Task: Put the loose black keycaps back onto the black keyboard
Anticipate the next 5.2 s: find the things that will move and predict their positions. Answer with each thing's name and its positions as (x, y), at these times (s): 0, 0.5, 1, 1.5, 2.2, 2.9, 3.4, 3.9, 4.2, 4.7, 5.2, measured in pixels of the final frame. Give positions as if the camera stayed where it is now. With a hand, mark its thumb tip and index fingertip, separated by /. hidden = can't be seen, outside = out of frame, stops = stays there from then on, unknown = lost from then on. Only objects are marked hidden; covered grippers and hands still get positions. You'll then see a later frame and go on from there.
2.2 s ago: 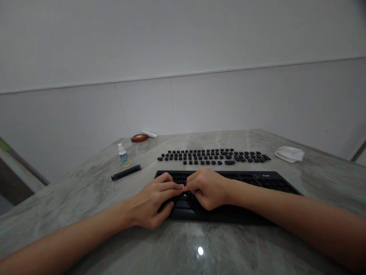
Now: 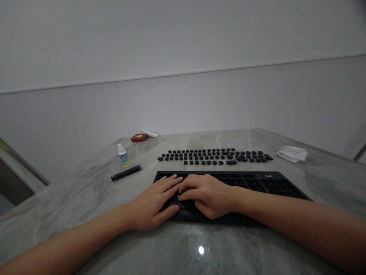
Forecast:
black keycap: (186, 162) (186, 162) (186, 162) (186, 162) (185, 162) (187, 164) (189, 189) stops
left hand: (177, 210)/(187, 187) (176, 210)/(185, 185) (175, 209)/(190, 192) (178, 214)/(192, 191) (179, 227)/(190, 187) stops
right hand: (197, 201)/(179, 202) (196, 195)/(184, 200) (197, 195)/(193, 202) (198, 180)/(193, 184) (185, 161)/(183, 162) (188, 165)/(188, 166) (191, 191)/(189, 191) (193, 191)/(190, 195) (195, 190)/(193, 194) (191, 191)/(191, 192) (194, 190)/(191, 192)

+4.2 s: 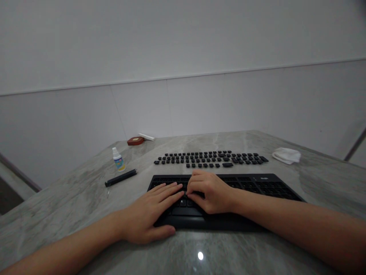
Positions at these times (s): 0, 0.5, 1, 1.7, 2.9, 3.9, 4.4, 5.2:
black keycap: (186, 194) (185, 194) (186, 195) (186, 194) (187, 195) (187, 195) (187, 195) (189, 201)
right hand: (191, 195)/(189, 199) (187, 195)/(187, 196) (190, 195)/(187, 197) (189, 196)/(188, 198) (191, 195)/(190, 203) (189, 195)/(188, 202) (187, 196)/(194, 203) (190, 188)/(193, 197)

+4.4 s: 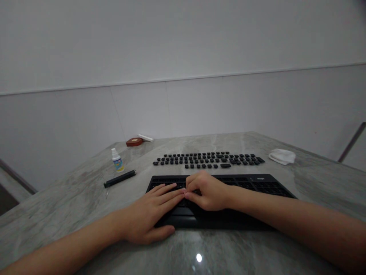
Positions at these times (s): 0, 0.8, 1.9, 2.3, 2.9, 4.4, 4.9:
black keycap: (186, 167) (186, 167) (186, 167) (186, 167) (187, 165) (195, 197) (196, 194)
left hand: (171, 232)/(188, 196) (172, 231)/(183, 190) (180, 167)/(186, 159) (185, 161)/(187, 161) (186, 164)/(188, 165) (192, 199)/(192, 200) (192, 196)/(193, 201)
right hand: (186, 196)/(192, 203) (188, 188)/(192, 197) (204, 180)/(217, 190) (216, 176)/(229, 187) (214, 178)/(227, 188) (210, 183)/(223, 193) (209, 197)/(197, 199)

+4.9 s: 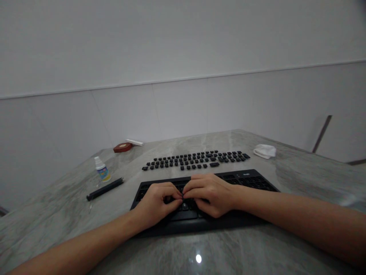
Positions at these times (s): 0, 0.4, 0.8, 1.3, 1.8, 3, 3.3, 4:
left hand: (181, 201)/(182, 205) (181, 201)/(182, 207) (180, 202)/(184, 201) (180, 199)/(182, 201) (179, 201)/(183, 206) (180, 195)/(181, 195) (180, 195)/(182, 195) (181, 201)/(185, 206)
right hand: (197, 200)/(185, 203) (199, 203)/(184, 205) (201, 201)/(185, 205) (201, 201)/(183, 203) (201, 203)/(183, 205) (200, 195)/(182, 195) (199, 195)/(183, 196) (200, 204)/(184, 206)

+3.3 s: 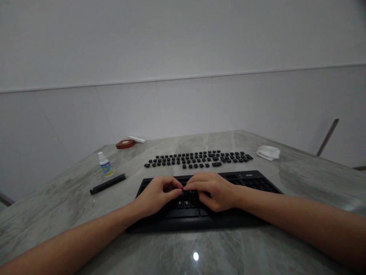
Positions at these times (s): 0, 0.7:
black keycap: (183, 189) (184, 197)
left hand: (182, 192)/(183, 192) (183, 198)/(187, 203)
right hand: (201, 193)/(185, 193) (202, 201)/(186, 203)

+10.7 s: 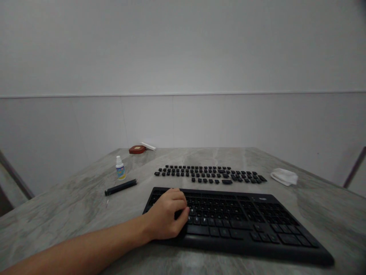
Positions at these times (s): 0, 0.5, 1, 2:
left hand: (188, 209)/(185, 221) (187, 208)/(184, 220) (188, 201)/(184, 209) (189, 202)/(185, 209)

